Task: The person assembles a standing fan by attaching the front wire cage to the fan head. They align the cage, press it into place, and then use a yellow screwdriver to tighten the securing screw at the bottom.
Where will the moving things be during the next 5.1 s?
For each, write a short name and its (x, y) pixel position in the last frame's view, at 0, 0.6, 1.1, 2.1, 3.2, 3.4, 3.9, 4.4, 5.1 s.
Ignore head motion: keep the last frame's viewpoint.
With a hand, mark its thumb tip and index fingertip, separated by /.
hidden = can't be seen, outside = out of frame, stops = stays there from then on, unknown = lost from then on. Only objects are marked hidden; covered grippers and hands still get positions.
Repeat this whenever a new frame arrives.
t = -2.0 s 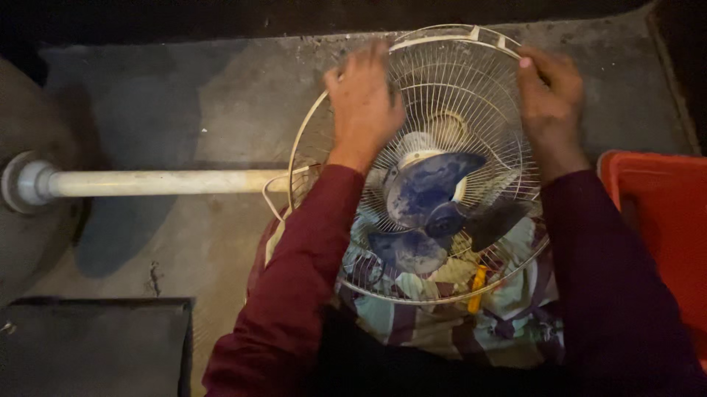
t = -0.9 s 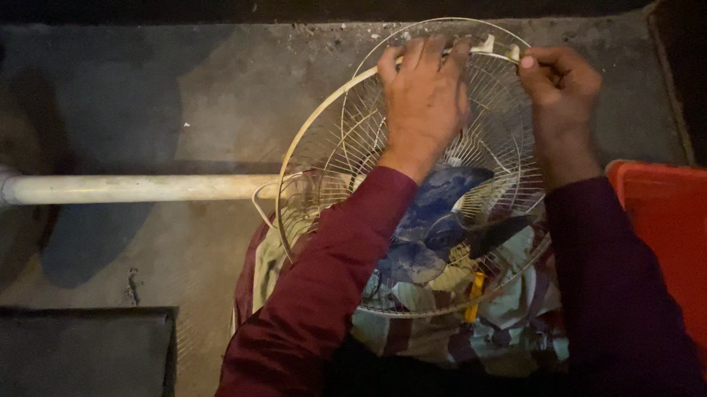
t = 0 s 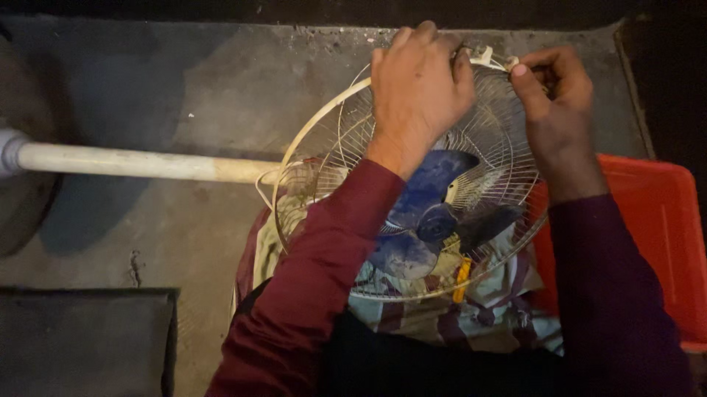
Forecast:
front wire cage with white logo disc: hidden hidden (455, 133) (437, 155) (503, 93) (576, 87) (619, 77) (465, 143) (450, 154)
cream plastic cage rim band: (325, 111) (329, 104) (328, 105) (320, 125) (319, 138) (320, 137) (334, 121) hidden hidden
left hand: (461, 57)/(454, 46) (456, 55)/(448, 38) (421, 90)/(439, 45) (392, 111)/(421, 81) (389, 113)/(420, 81) (394, 112)/(416, 81) (415, 79)/(409, 36) (332, 101)/(333, 108) (304, 100)/(302, 90)
right hand: (517, 73)/(524, 69) (502, 64)/(508, 40) (545, 67)/(545, 45) (536, 164)/(535, 173) (580, 141)/(586, 140) (585, 161)/(587, 156) (556, 251)/(554, 237) (423, 254)/(421, 245) (505, 208)/(497, 202)

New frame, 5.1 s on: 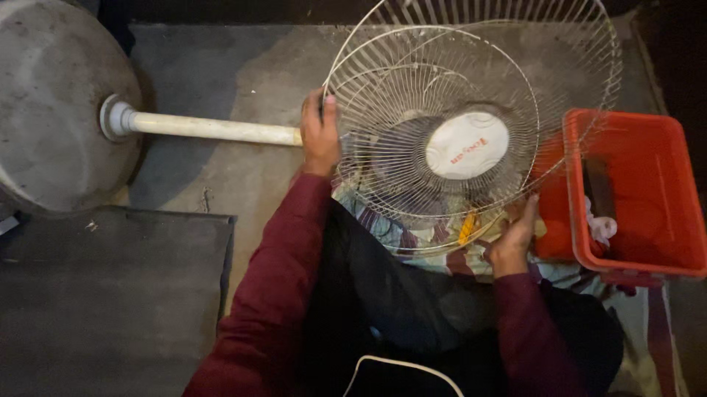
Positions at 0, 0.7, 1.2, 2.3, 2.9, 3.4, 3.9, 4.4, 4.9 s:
front wire cage with white logo disc: (467, 144) (426, 154) (430, 161) (414, 175) (409, 185) (401, 193) (407, 197) (411, 209) (405, 220)
cream plastic cage rim band: (351, 104) (351, 104) (351, 104) (351, 104) (351, 104) (351, 104) (351, 104) (351, 104) (336, 97)
left hand: (329, 100)/(329, 93) (324, 105)/(300, 91) (334, 96)/(316, 88) (330, 100)/(307, 85) (449, 55)/(432, 49) unknown
right hand: (535, 201)/(530, 197) (483, 209)/(485, 212) (509, 201)/(506, 193) (501, 206)/(521, 204) (529, 221)/(517, 215) (521, 214)/(513, 209) (538, 188)/(530, 177) (551, 179)/(540, 168) (544, 173)/(534, 174)

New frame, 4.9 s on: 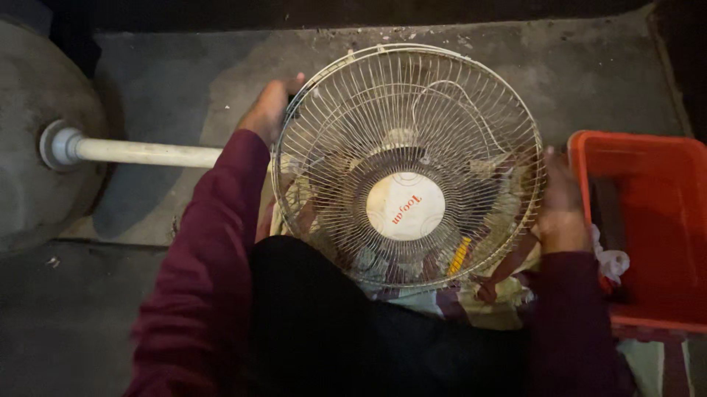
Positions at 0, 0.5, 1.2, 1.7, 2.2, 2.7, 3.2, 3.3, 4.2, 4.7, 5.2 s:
front wire cage with white logo disc: (405, 206) (417, 219) (437, 225) (447, 241) (449, 238) (454, 241) (457, 236) (454, 237) (454, 233) stops
cream plastic cage rim band: (313, 81) (337, 70) (373, 76) (366, 97) (373, 92) (376, 96) (400, 80) (402, 81) (384, 85) stops
left hand: (300, 75)/(309, 91) (324, 72)/(324, 78) (358, 87)/(351, 94) (379, 92)/(364, 99) (383, 87)/(371, 94) (388, 84)/(374, 92) (385, 76)/(378, 98) (389, 79)/(378, 99) (401, 80)/(377, 87) stops
right hand: (555, 150)/(544, 151) (541, 88)/(527, 98) (514, 66)/(509, 77) (442, 68)/(453, 70) (436, 66)/(447, 67) (434, 65)/(444, 74) (429, 61)/(447, 67) (445, 58)/(455, 65) (487, 71)/(490, 73) (469, 73)/(473, 65) (466, 57)/(481, 57)

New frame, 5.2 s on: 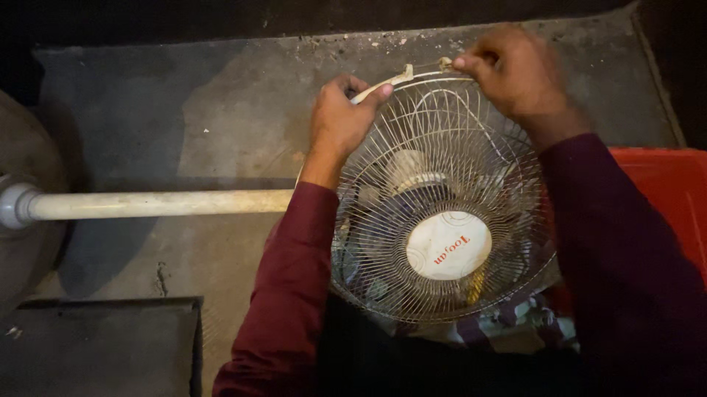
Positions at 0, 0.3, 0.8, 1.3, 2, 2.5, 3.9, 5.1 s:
front wire cage with white logo disc: (449, 245) (449, 246) (448, 248) (447, 246) (439, 270) (442, 274) (442, 244) (426, 177)
cream plastic cage rim band: (369, 92) (367, 91) (367, 96) (366, 96) (315, 146) (318, 148) (371, 92) (329, 56)
left hand: (389, 88)/(365, 95) (388, 88)/(364, 95) (388, 89)/(373, 93) (384, 91)/(369, 94) (420, 99)/(400, 91) (410, 96)/(401, 90) (354, 104)/(350, 95) (312, 99)/(290, 101)
right hand: (456, 64)/(470, 64) (453, 78)/(455, 64) (450, 62)/(455, 62) (446, 82)/(450, 73) (453, 87)/(457, 79) (450, 96)/(449, 89) (437, 124)/(466, 89) (533, 198)/(525, 192)

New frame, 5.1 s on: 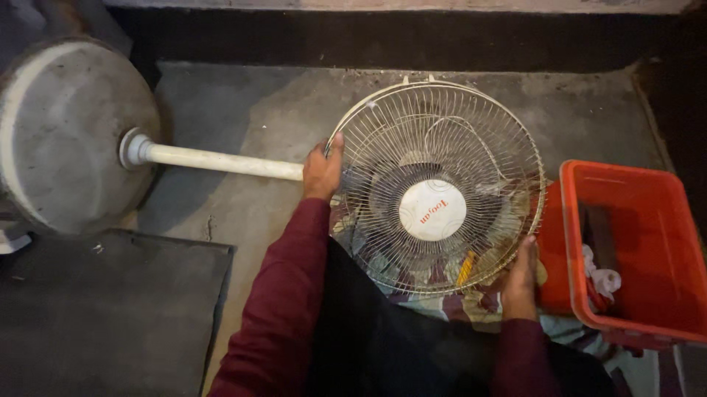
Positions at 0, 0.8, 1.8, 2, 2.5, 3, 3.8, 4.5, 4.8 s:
front wire cage with white logo disc: (432, 210) (423, 202) (442, 257) (438, 259) (442, 266) (441, 264) (443, 264) (445, 279) (444, 277)
cream plastic cage rim band: (358, 107) (353, 102) (332, 174) (333, 171) (405, 129) (345, 163) (349, 166) (349, 179) (348, 175)
left hand: (340, 137)/(324, 139) (337, 135)/(320, 135) (406, 130)/(396, 117) (404, 129)/(395, 120) (401, 127)/(399, 124) (443, 151)/(396, 129) (449, 155)/(397, 126) (453, 172)/(405, 141) (447, 159)/(398, 144)
right hand: (532, 237)/(528, 236) (513, 229)/(522, 227) (544, 289)/(538, 279) (540, 291)/(533, 283) (547, 298)/(540, 288) (544, 293)/(538, 284) (521, 229)/(532, 219) (457, 145)/(454, 140) (458, 147)/(451, 139)

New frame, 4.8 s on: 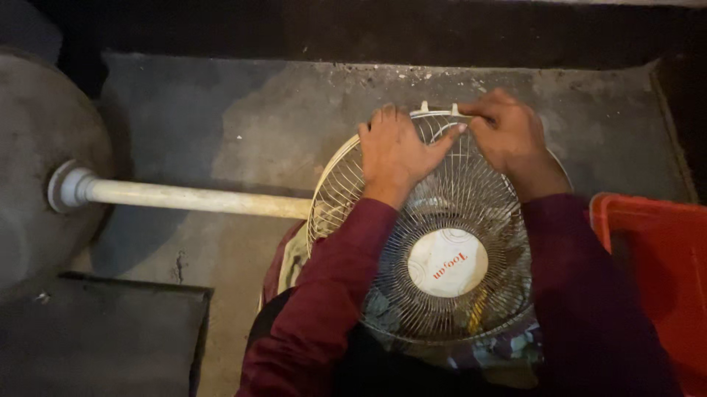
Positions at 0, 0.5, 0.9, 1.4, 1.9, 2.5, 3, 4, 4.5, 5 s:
front wire cage with white logo disc: (447, 262) (453, 265) (452, 269) (455, 263) (454, 241) (444, 239) (443, 232) (453, 205) (440, 192) (422, 175)
cream plastic cage rim band: (344, 149) (350, 151) (349, 152) (344, 153) (346, 141) (327, 150) stops
left hand: (460, 132)/(401, 112) (466, 150)/(415, 111) (452, 130)/(408, 104) (453, 137)/(408, 104) (457, 121)/(407, 87) (441, 114)/(393, 79) (430, 112)/(390, 86) (359, 97)/(351, 101) (359, 109)/(336, 95) (361, 109)/(321, 90)
right hand: (472, 117)/(462, 108) (473, 112)/(473, 109) (465, 141)/(481, 127) (514, 301)/(559, 293) (506, 297)/(527, 292) (519, 295)/(516, 303) (515, 288)/(533, 296) (521, 255)/(548, 255) (509, 237)/(534, 234) (486, 220)/(514, 221)

